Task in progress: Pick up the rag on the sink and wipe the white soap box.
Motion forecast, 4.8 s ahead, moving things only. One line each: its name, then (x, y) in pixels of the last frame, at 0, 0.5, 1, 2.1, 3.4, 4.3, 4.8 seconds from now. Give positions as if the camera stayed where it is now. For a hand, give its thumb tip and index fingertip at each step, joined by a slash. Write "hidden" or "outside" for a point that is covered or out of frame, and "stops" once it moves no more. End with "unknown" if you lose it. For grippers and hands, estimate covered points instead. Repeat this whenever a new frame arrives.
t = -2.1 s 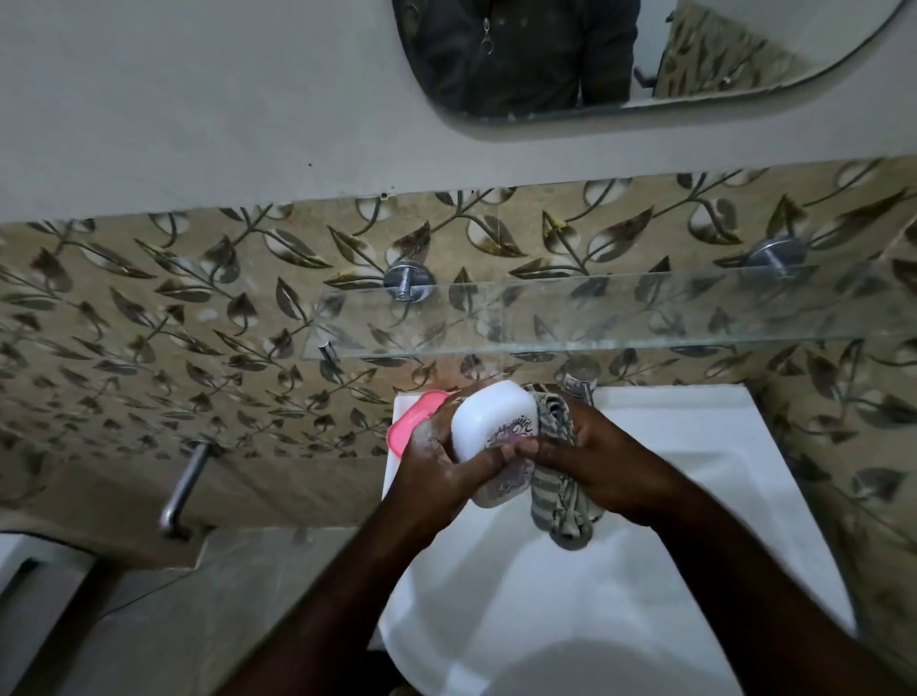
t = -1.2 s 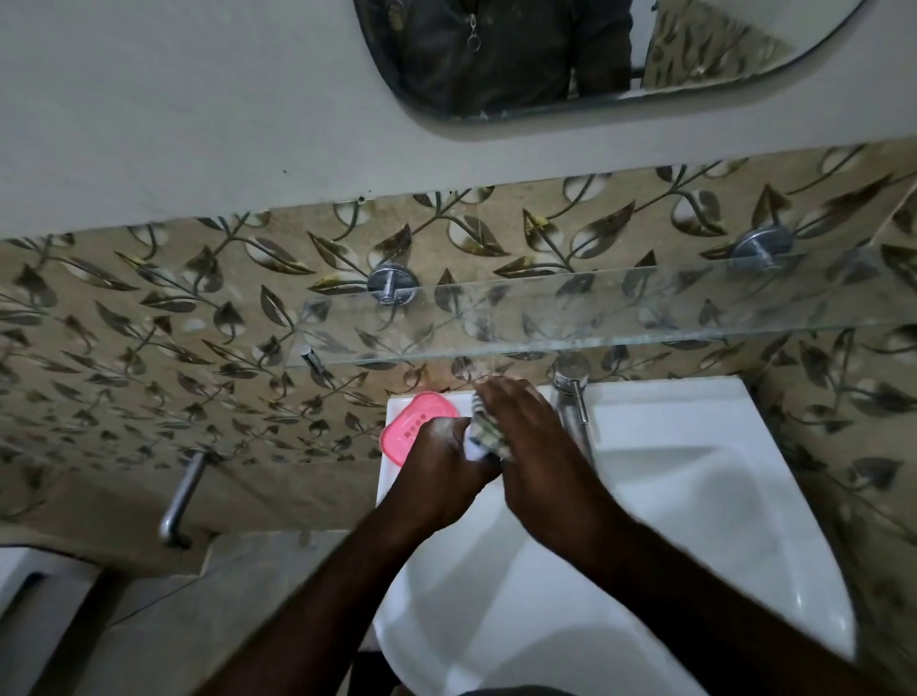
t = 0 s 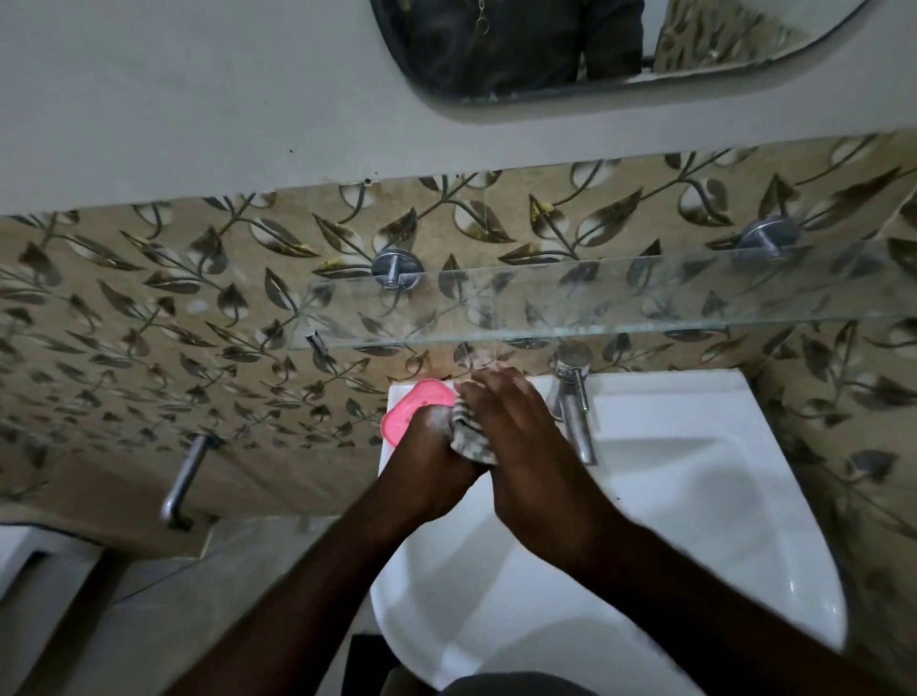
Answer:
white soap box with floral print: hidden (494, 400) hidden (468, 418) (439, 427) (426, 420) (463, 450)
checked rag: (470, 431) (562, 428) (473, 436) (533, 444) (453, 424) (466, 450) (484, 432)
left hand: (491, 440)/(498, 444) (511, 446)/(486, 414) (496, 445)/(510, 433) (487, 387)/(477, 373) (395, 377)/(477, 383) (378, 374)/(450, 378) (421, 399)/(494, 401)
right hand: (508, 445)/(468, 382) (539, 400)/(526, 356) (518, 446)/(457, 390) (518, 422)/(482, 368) (484, 448)/(451, 388) (493, 462)/(451, 418) (507, 445)/(469, 395)

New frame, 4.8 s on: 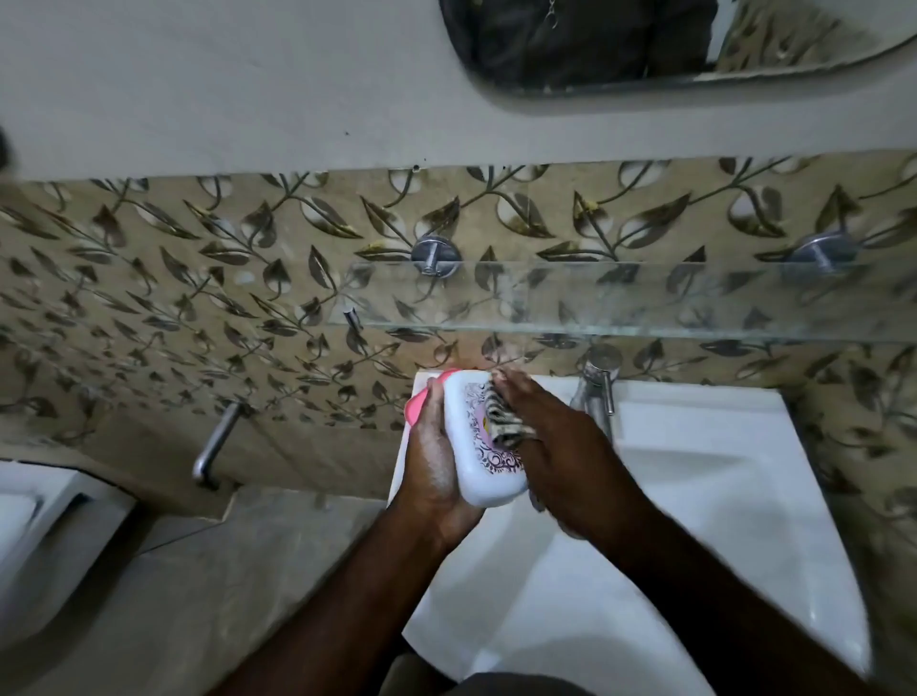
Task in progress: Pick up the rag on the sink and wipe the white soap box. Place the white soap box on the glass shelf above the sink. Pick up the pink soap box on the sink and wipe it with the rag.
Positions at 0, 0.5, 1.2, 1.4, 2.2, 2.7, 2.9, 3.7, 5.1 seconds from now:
white soap box with floral print: (483, 438) (515, 419) (733, 284) (733, 277) (701, 286) stops
pink slotted soap box: (424, 402) (424, 402) hidden hidden (448, 402) (461, 403) (464, 405) (450, 437) (458, 420)
checked rag: (506, 420) (549, 406) (653, 420) (648, 422) (511, 460) (515, 472) (514, 467) (515, 470) (486, 388)
left hand: (447, 382)/(519, 391) (512, 366)/(556, 376) (765, 313)/(726, 226) (783, 288)/(721, 212) (458, 443)/(413, 390) (477, 452)/(433, 389) (486, 457)/(444, 386) (438, 394)/(496, 421) (467, 372)/(513, 382)
right hand: (527, 435)/(494, 383) (570, 426)/(537, 358) (679, 381)/(655, 366) (659, 384)/(644, 370) (504, 438)/(504, 428) (513, 416)/(509, 406) (503, 403)/(507, 414) (492, 401)/(492, 416) (465, 363)/(471, 365)

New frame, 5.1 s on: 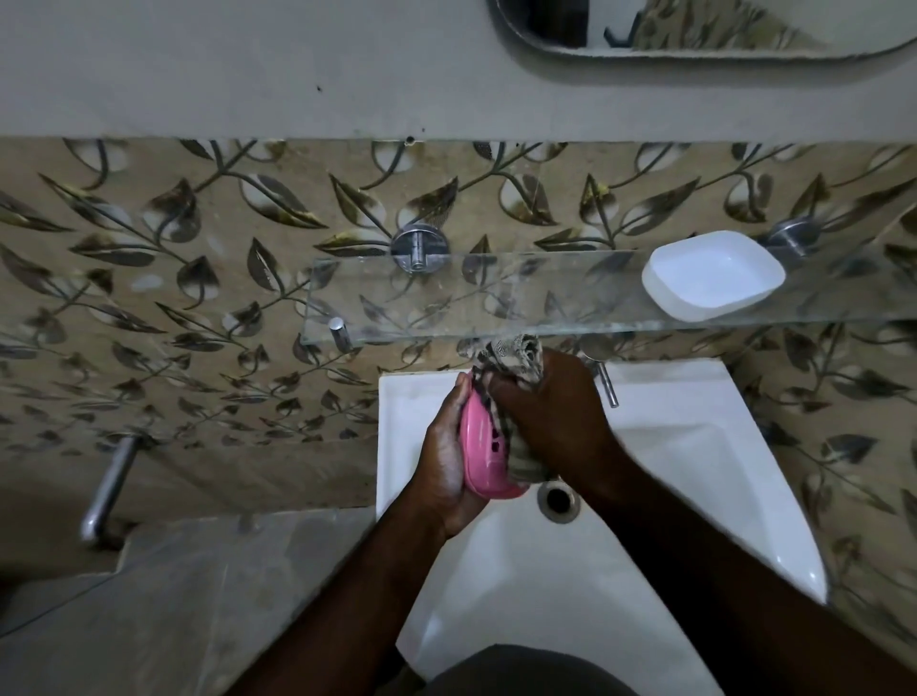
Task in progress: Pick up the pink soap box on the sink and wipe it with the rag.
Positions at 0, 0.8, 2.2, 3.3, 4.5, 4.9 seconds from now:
pink slotted soap box: (484, 442) (486, 405) (477, 391) (475, 407) (491, 422) (497, 425)
checked rag: (513, 402) (487, 422) (509, 471) (516, 443) (537, 393) (543, 395)
left hand: (477, 382)/(521, 387) (465, 373)/(511, 390) (448, 357)/(507, 373) (435, 363)/(486, 371) (453, 379)/(505, 381) (460, 380)/(512, 381)
right hand: (487, 376)/(490, 377) (470, 430)/(475, 421) (486, 450)/(498, 470) (529, 459)/(517, 441) (520, 389)/(520, 387) (525, 383)/(527, 378)

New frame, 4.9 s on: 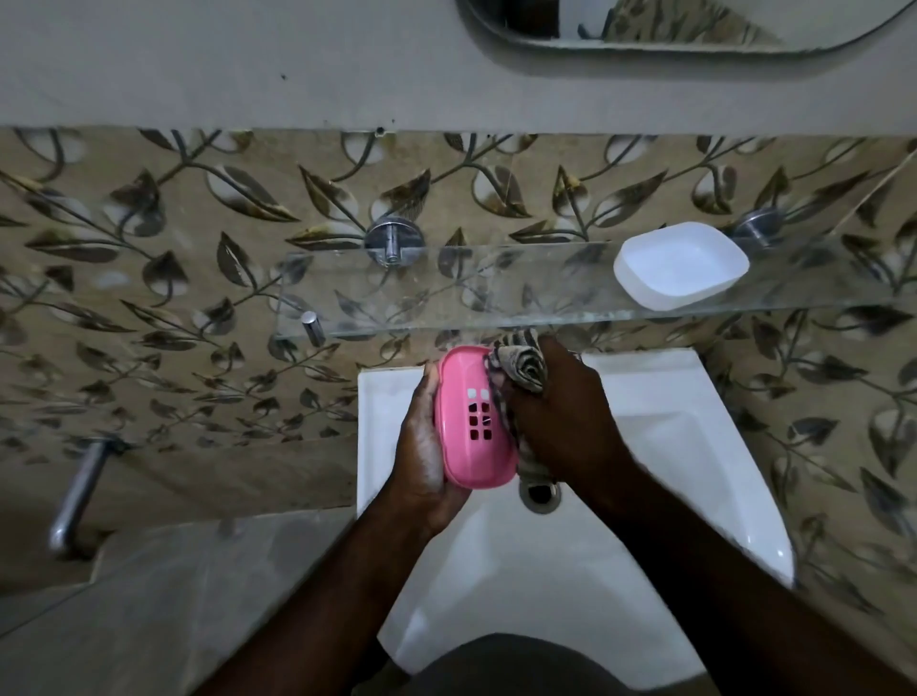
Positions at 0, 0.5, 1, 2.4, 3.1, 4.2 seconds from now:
checked rag: (519, 385) (487, 407) (481, 413) (505, 386) (531, 393) (570, 429)
left hand: (437, 372)/(489, 372) (433, 370)/(485, 375) (425, 363)/(478, 371) (457, 368)/(488, 386) (488, 366)/(508, 377) (437, 368)/(510, 380)
right hand: (501, 373)/(503, 369) (496, 415)/(480, 392) (495, 421)/(475, 405) (501, 383)/(501, 393) (514, 357)/(522, 384) (567, 397)/(538, 388)

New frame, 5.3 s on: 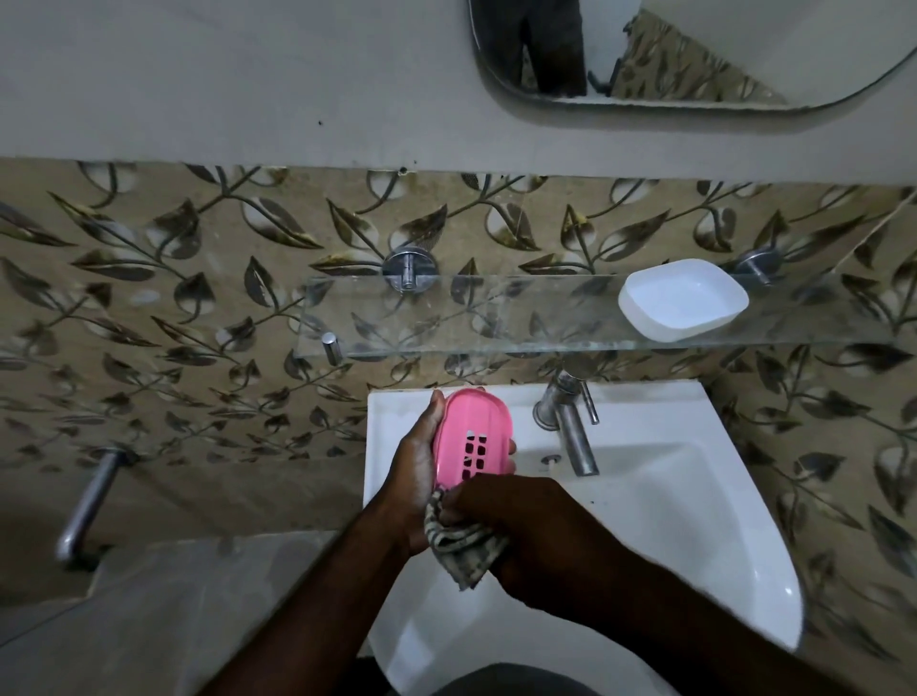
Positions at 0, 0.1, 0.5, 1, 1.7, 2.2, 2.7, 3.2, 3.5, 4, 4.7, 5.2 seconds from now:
pink slotted soap box: (482, 440) (482, 440) (484, 462) (473, 445) (487, 455) (490, 433) (514, 498) (514, 502) (518, 500) (518, 474) (493, 456) (492, 457)
checked rag: (463, 542) (462, 533) (492, 409) (502, 517) (535, 403) (515, 535) (548, 461) (600, 536) (580, 536) (588, 527) (630, 484) (500, 479)
right hand: (480, 528)/(441, 505) (467, 528)/(442, 509) (490, 415)/(486, 392) (491, 507)/(497, 511) (528, 407)/(532, 402) (490, 503)/(493, 504) (549, 480)/(553, 462) (589, 479)/(568, 476) (533, 504)/(546, 481) (567, 469)/(539, 455) (600, 438)/(600, 437) (525, 483)/(493, 450)

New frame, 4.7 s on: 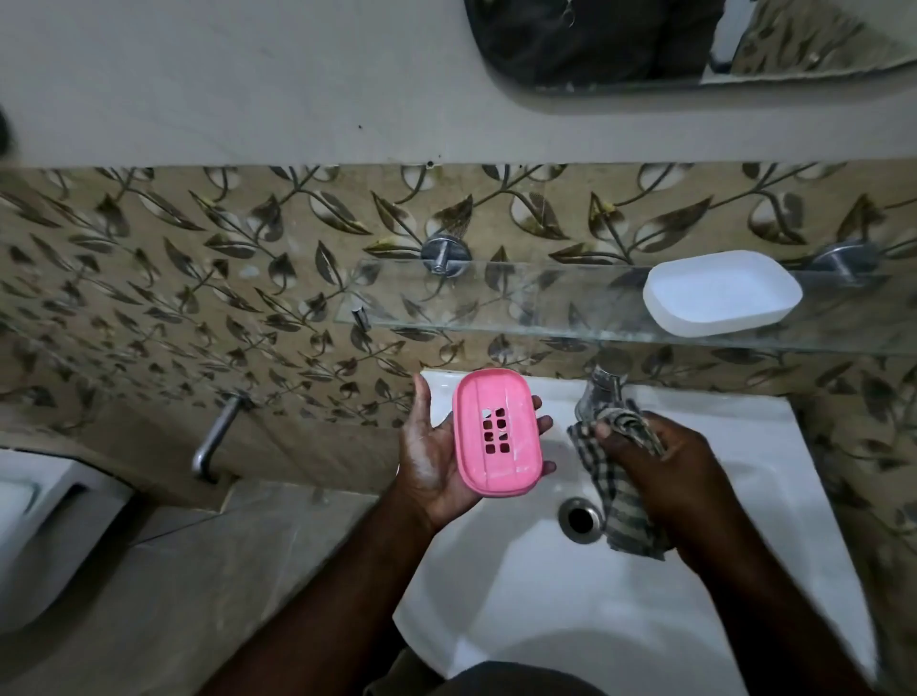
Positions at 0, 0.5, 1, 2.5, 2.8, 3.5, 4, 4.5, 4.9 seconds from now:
pink slotted soap box: (496, 432) (497, 433) (498, 434) (496, 462) (500, 418) (490, 408) (491, 388) (495, 408) (496, 397)
checked rag: (622, 478) (480, 445) (483, 541) (530, 432) (516, 478) (519, 447) (521, 483) (513, 490) (509, 485)
right hand: (598, 427)/(599, 427) (502, 453)/(478, 419) (499, 561)/(457, 549) (512, 409)/(513, 399) (489, 457)/(491, 453) (489, 436)/(494, 412) (484, 456)/(490, 465) (500, 495)/(495, 495) (510, 484)/(495, 473)

